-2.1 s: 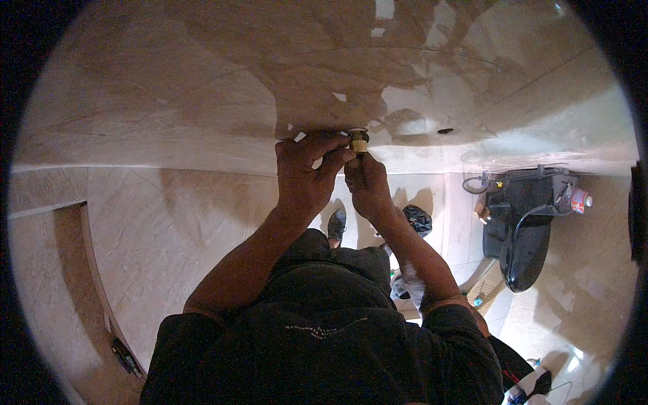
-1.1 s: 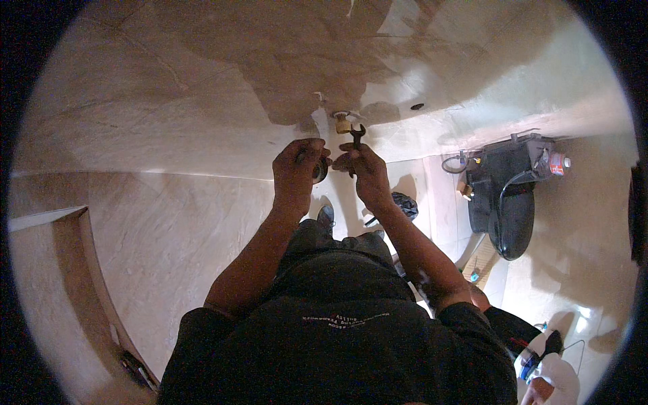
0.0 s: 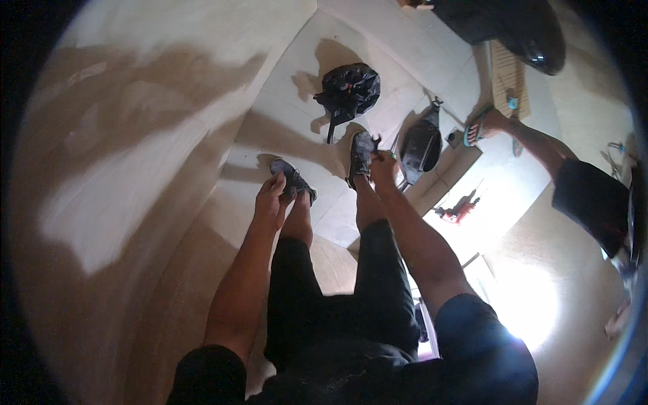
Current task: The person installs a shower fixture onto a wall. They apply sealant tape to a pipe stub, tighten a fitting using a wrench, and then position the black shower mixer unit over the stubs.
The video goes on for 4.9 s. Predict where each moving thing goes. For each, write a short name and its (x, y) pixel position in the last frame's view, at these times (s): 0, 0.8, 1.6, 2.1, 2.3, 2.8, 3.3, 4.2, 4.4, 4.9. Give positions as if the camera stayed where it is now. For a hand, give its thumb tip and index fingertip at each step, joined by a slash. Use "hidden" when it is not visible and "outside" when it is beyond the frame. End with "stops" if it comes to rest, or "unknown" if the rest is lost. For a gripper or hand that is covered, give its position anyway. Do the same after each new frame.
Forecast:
open-end wrench: (377, 154) (387, 114) stops
black shower mixer: (337, 105) (337, 105) (337, 126) (341, 163) (344, 200) outside (87, 395) (78, 380) (75, 385) (73, 379)
round metal flange cover: (287, 190) (304, 118) stops
left hand: (279, 176)/(283, 173) (293, 107)/(286, 110) (317, 124)/(312, 119) (317, 168)/(308, 149) (311, 213)/(295, 185) outside/(125, 379) (112, 401)/(103, 368) (89, 375)/(84, 355) (89, 387)/(82, 362) (89, 377)/(84, 357)
right hand: (372, 154)/(371, 154) (369, 101)/(367, 112) (355, 133)/(358, 122) (368, 175)/(375, 148) (387, 209)/(390, 163) unknown

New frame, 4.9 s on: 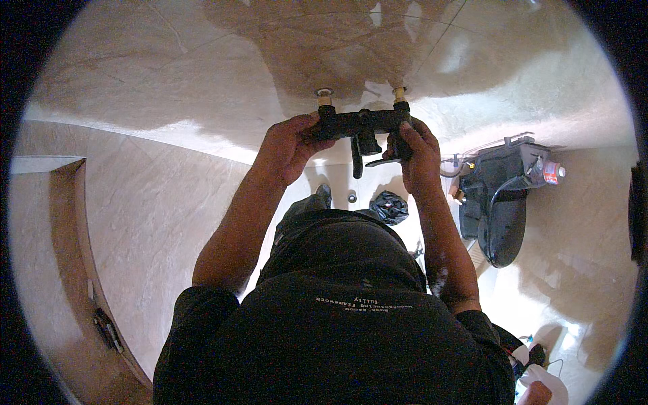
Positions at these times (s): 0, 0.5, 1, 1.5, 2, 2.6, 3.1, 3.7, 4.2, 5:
open-end wrench: (387, 236) (387, 236) (387, 236) (387, 236) (387, 236) (387, 236) (389, 238) (389, 235) (387, 174) (303, 138)
black shower mixer: (363, 123) (361, 121) (359, 120) (357, 119) (366, 134) (352, 225) (328, 239) (308, 235) (297, 241) (262, 229)
left hand: (310, 115)/(324, 117) (327, 133)/(319, 118) (312, 106)/(320, 108) (309, 103)/(322, 109) (329, 123)/(336, 128) (333, 194)/(341, 206) (321, 216)/(327, 226) (307, 208)/(309, 221) (290, 202)/(300, 217) (264, 195)/(268, 208)
right hand: (404, 125)/(396, 119) (405, 123)/(395, 119) (401, 121)/(395, 118) (397, 119)/(392, 118) (406, 135)/(399, 128) (376, 237)/(373, 235) (384, 241)/(385, 246) (382, 242)/(383, 241) (390, 186)/(389, 181) (305, 144)/(300, 143)

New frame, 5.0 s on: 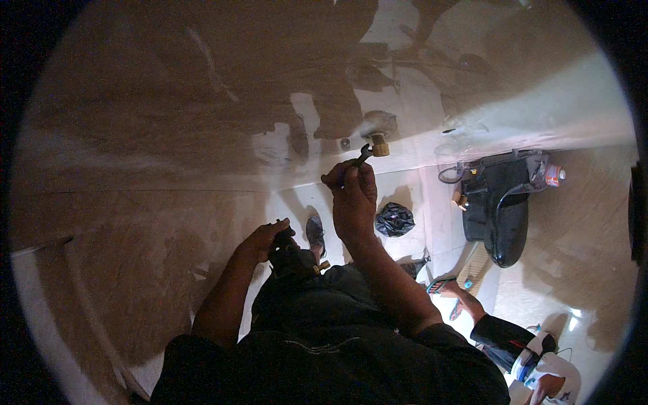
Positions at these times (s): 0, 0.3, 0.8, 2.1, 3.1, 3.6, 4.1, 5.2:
open-end wrench: (355, 163) (360, 154) (370, 151) (368, 154) (378, 150) (434, 228) (449, 176) (456, 152)
black shower mixer: (289, 257) (288, 259) (282, 256) (289, 255) (301, 251) (379, 228) (415, 184) (410, 159)
brass pipe fitting: (380, 147) (383, 146) (382, 145) (380, 143) (391, 146) (400, 146) stops
left hand: (287, 220)/(291, 233) (285, 221)/(289, 235) (281, 219)/(285, 234) (283, 216)/(287, 229) (293, 210)/(298, 223) (345, 184)/(356, 195) (368, 159)/(376, 162) (360, 143)/(372, 140)
right hand: (350, 168)/(344, 167) (356, 155)/(349, 156) (367, 150)/(359, 143) (369, 158)/(363, 150) (388, 157)/(377, 144) (428, 230)/(421, 232) (446, 198)/(449, 186) (452, 168)/(448, 161)

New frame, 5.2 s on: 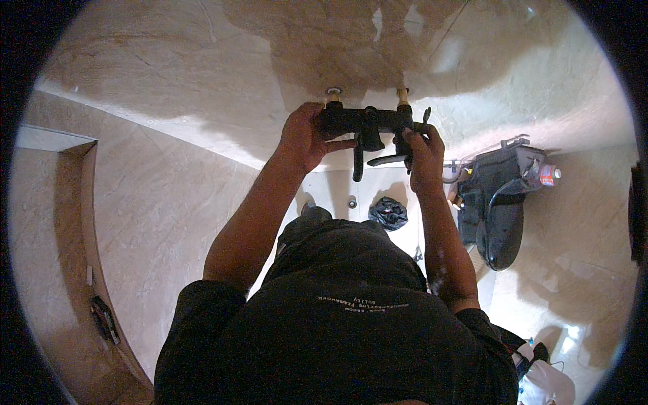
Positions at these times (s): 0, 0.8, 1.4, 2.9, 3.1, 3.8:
open-end wrench: (424, 126) (418, 120) (422, 122) (378, 166) (378, 168) (382, 97)
black shower mixer: (367, 120) (365, 119) (368, 120) (340, 159) (334, 164) (325, 178)
left hand: (321, 104)/(335, 106) (323, 101)/(335, 104) (328, 104)/(337, 109) (299, 126)/(308, 134) (296, 129)/(304, 138) (291, 143)/(303, 152)
right hand: (407, 129)/(408, 126) (403, 129)/(406, 124) (406, 128)/(409, 124) (374, 170)/(378, 173) (378, 179)/(377, 173) (392, 103)/(395, 100)

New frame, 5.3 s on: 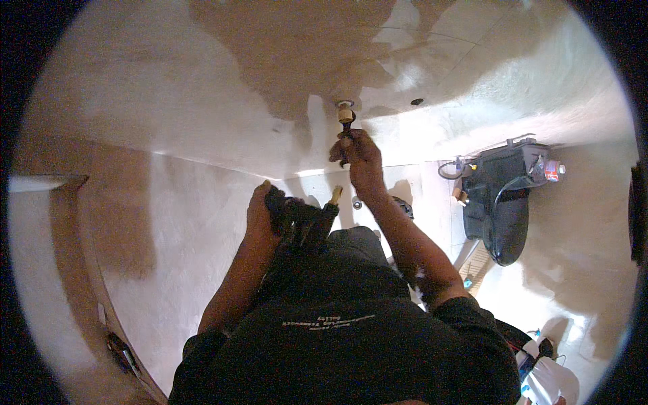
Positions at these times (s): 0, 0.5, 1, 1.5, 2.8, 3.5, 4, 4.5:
open-end wrench: (346, 135) (336, 127) (341, 125) (347, 121) (351, 122) (405, 188) (433, 159) (437, 153)
black shower mixer: (301, 215) (276, 226) (276, 223) (286, 221) (289, 218) (335, 186) (374, 142) (377, 140)
left hand: (270, 184)/(277, 196) (242, 193)/(248, 204) (242, 189)/(250, 198) (251, 189)/(259, 197) (255, 187)/(263, 198) (295, 151)/(302, 161) (321, 122)/(340, 125) (328, 127)/(341, 127)
right hand: (345, 139)/(341, 138) (337, 131)/(331, 127) (344, 127)/(338, 121) (349, 129)/(350, 128) (357, 131)/(362, 128) (392, 184)/(389, 192) (414, 161)/(410, 163) (417, 156)/(415, 154)

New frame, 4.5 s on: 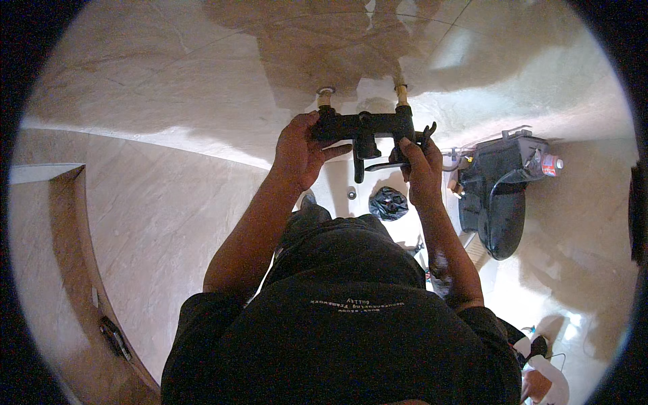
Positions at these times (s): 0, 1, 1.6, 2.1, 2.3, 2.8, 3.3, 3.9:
open-end wrench: (425, 139) (420, 134) (419, 132) (403, 158) (377, 173) (376, 111) (369, 111) (313, 116)
black shower mixer: (363, 126) (360, 123) (361, 124) (352, 146) (331, 163) (275, 180) (277, 196) (254, 216)
left hand: (313, 113)/(327, 114) (307, 109)/(324, 109) (322, 113)/(331, 116) (313, 126)/(322, 131) (283, 131)/(302, 138) (233, 152)/(247, 158) (240, 170)/(251, 176) (228, 187)/(233, 194)
right hand: (404, 141)/(402, 140) (401, 137)/(398, 139) (402, 138)/(398, 139) (384, 165)/(383, 162) (364, 184)/(365, 180) (381, 120)/(381, 115) (376, 118)/(378, 117) (318, 116)/(309, 118)

